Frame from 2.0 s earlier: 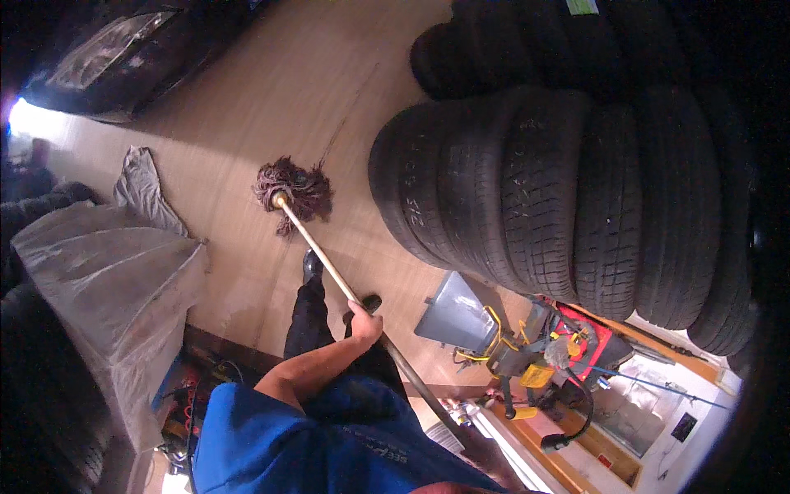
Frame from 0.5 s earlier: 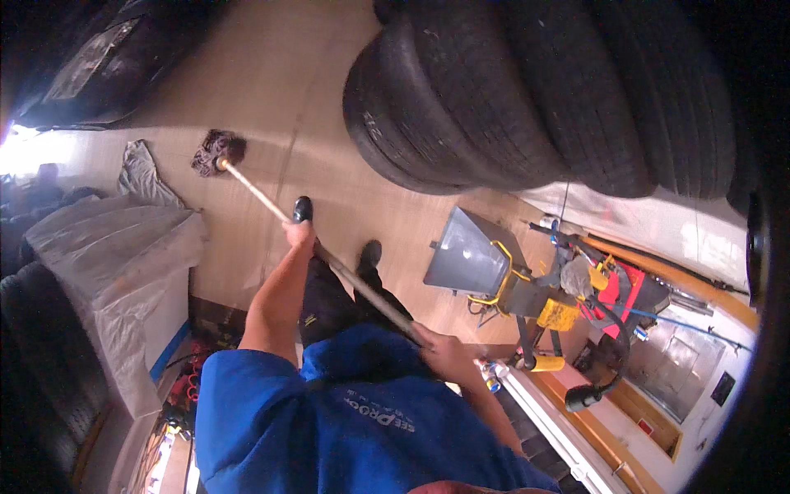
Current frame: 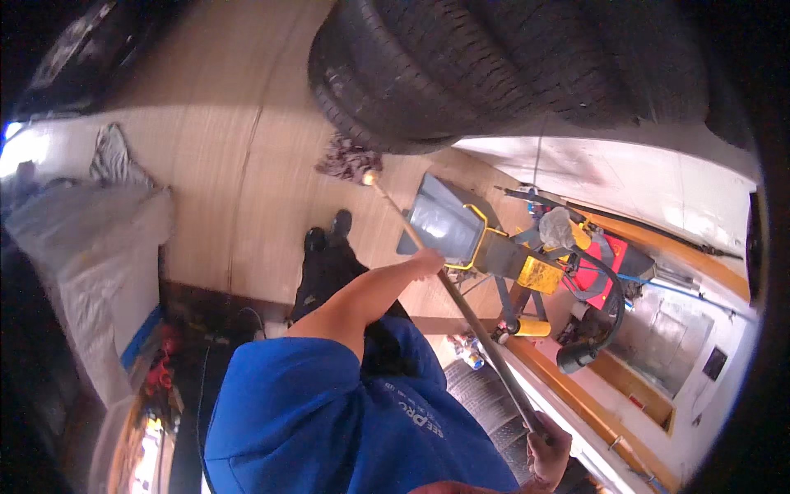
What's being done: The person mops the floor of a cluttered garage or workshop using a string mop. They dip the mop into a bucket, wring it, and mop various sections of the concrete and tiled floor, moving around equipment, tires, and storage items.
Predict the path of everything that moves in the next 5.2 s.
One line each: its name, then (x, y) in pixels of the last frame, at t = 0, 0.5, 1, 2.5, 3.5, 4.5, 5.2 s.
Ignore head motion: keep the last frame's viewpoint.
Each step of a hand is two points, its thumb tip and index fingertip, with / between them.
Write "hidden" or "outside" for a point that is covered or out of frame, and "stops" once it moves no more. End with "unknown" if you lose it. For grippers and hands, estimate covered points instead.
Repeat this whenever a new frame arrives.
string mop with long wooden handle: (413, 237) (281, 236) (398, 300) (398, 353) (455, 332) (436, 374) (437, 410)
left hand: (440, 263)/(434, 269) (313, 235)/(305, 234) (424, 290)/(415, 291) (418, 336)/(417, 335) (443, 292)/(442, 289) (423, 344)/(417, 340) (407, 373)/(402, 374)
right hand: (530, 438)/(538, 417) (437, 363)/(432, 347) (533, 401)/(532, 392) (538, 429)/(535, 422) (464, 449)/(472, 438) (483, 454)/(481, 448) (494, 461)/(494, 454)

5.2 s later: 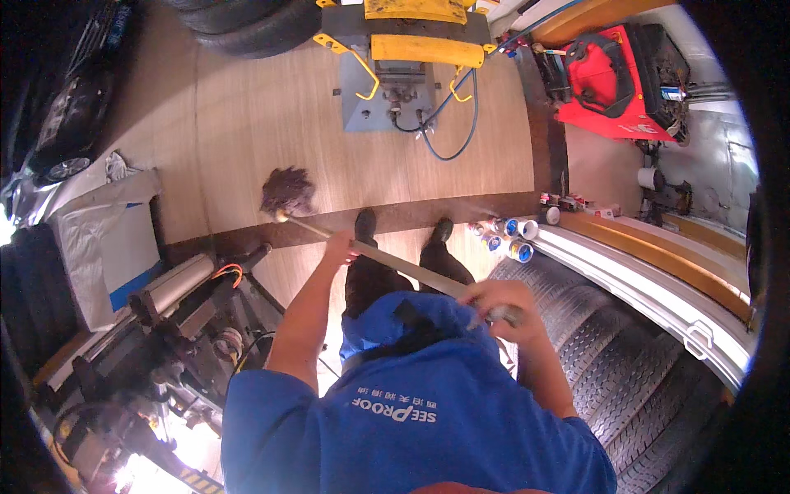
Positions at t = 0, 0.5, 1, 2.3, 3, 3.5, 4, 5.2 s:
string mop with long wooden handle: (358, 246) (438, 230) (482, 209) (534, 247) (556, 129) (577, 144) (584, 118) (627, 177)
left hand: (349, 230)/(352, 238) (453, 225)/(446, 225) (481, 221)/(478, 217) (524, 270)/(519, 269) (529, 147)/(528, 135) (562, 179)/(558, 175) (554, 149)/(553, 146) (597, 211)/(594, 207)
right hand: (484, 333)/(483, 313) (602, 310)/(592, 302) (603, 362)/(595, 345) (620, 393)/(607, 383) (582, 228)/(585, 224) (646, 260)/(639, 257) (647, 214)/(633, 216) (650, 208)/(648, 214)

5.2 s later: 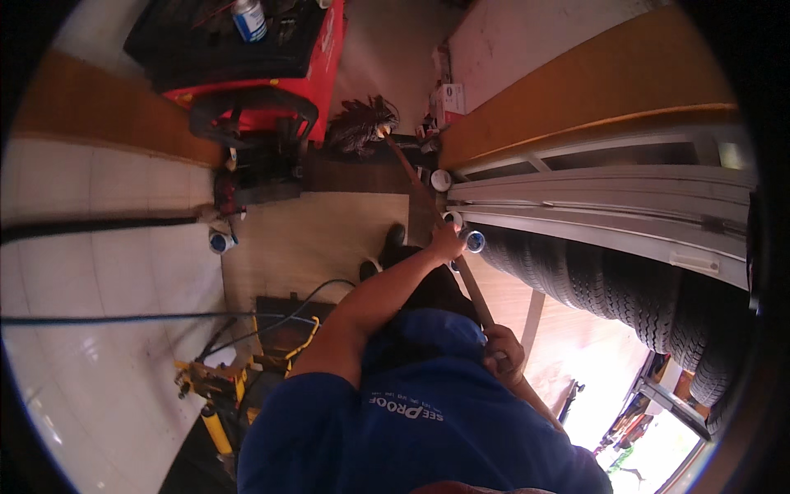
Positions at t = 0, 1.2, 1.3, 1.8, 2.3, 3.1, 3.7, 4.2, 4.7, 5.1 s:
string mop with long wooden handle: (427, 200) outside outside outside outside outside outside outside (449, 63) (443, 97)
left hand: (461, 243)/(455, 228) (438, 10)/(437, 11) outside outside (454, 13)/(450, 12) (474, 14)/(472, 18) outside (441, 21)/(441, 22) (433, 125)/(424, 129) (425, 148)/(422, 147)
right hand: (482, 356)/(491, 345) outside outside outside outside outside outside outside (559, 80)/(538, 118) (555, 169)/(525, 192)

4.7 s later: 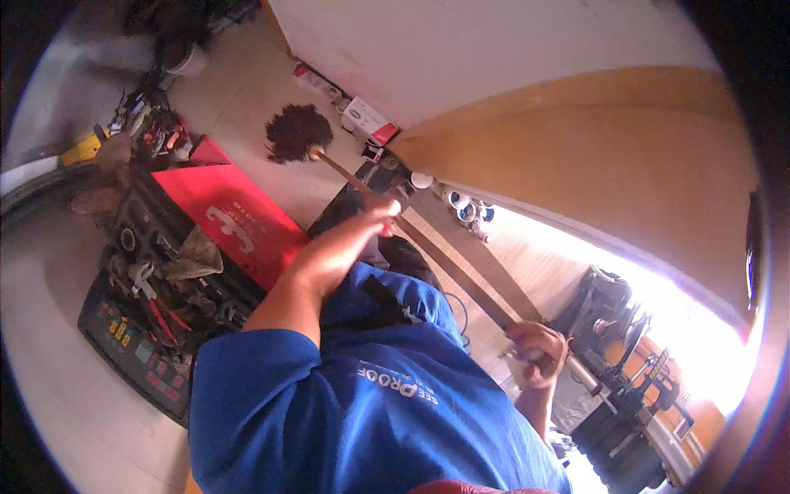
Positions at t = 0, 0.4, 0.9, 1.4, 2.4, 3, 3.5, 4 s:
string mop with long wooden handle: (370, 195) (398, 226) (414, 220) (506, 279) (571, 290) (564, 288) (562, 310) (609, 275)
left hand: (399, 210)/(395, 217) (411, 230)/(407, 227) (412, 213)/(409, 218) (508, 269)/(506, 276) (553, 274)/(552, 276) (545, 266)/(542, 267) (532, 288)/(531, 289) (564, 262)/(563, 264)
right hand: (527, 376)/(520, 349) (542, 379)/(530, 370) (508, 321)/(507, 306) (629, 363)/(623, 355) (659, 334)/(652, 325) (639, 344)/(633, 337) (645, 332)/(638, 323) (673, 280)/(666, 277)

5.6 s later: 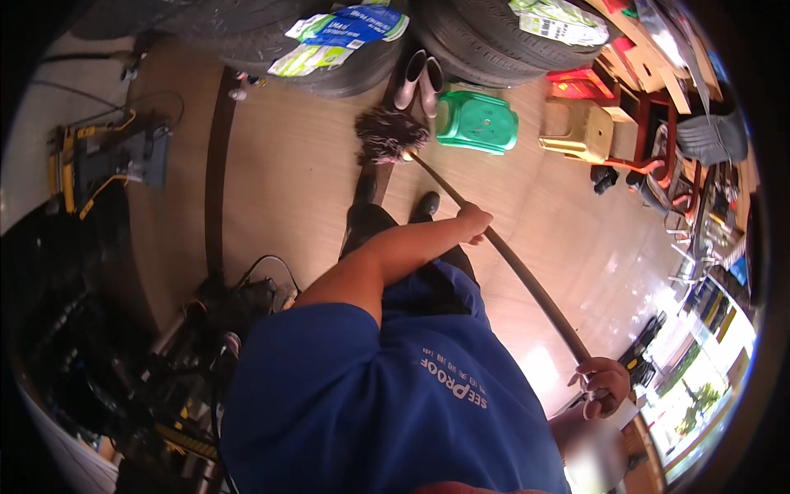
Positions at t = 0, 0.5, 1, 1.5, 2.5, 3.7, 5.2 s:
string mop with long wooden handle: (459, 201) (350, 198) (425, 232) (437, 264) (448, 280) (401, 247) (388, 238)
left hand: (485, 216)/(480, 223) (371, 194)/(372, 198) (443, 222)/(442, 228) (452, 239)/(451, 240) (468, 254)/(467, 255) (426, 236)/(413, 240) (418, 233)/(411, 230)
right hand: (590, 407)/(589, 382) (497, 299)/(498, 290) (566, 329)/(567, 321) (573, 371)/(571, 360) (591, 405)/(591, 389) (517, 343)/(516, 330) (513, 329)/(510, 315)

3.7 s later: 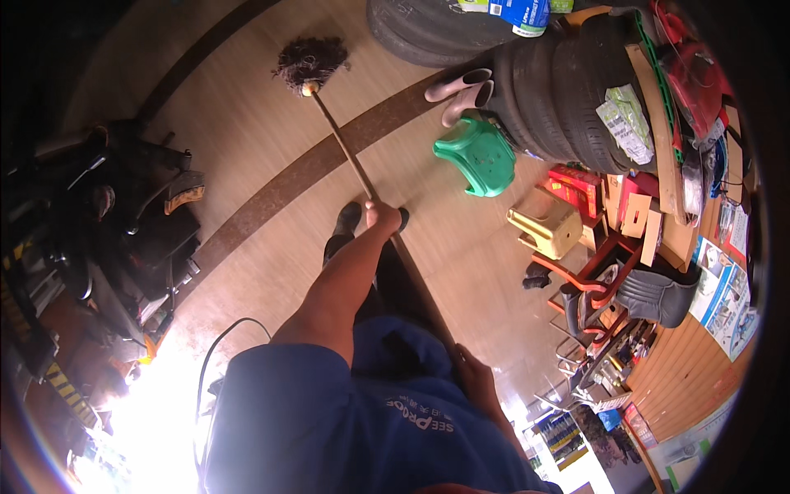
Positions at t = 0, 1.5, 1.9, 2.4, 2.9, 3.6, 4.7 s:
string mop with long wooden handle: (368, 190) (356, 175) (365, 181) (365, 177) (363, 168) (361, 171) (372, 189)
left hand: (385, 204)/(367, 200) (374, 198)/(367, 192) (381, 206)/(372, 201) (379, 201)/(371, 198) (377, 201)/(372, 197) (370, 190)/(365, 188) (377, 208)/(367, 205)
right hand: (461, 354)/(459, 341) (453, 340)/(452, 323) (456, 347)/(455, 332) (454, 339)/(453, 325) (455, 334)/(455, 319) (459, 344)/(454, 329) (463, 355)/(455, 345)

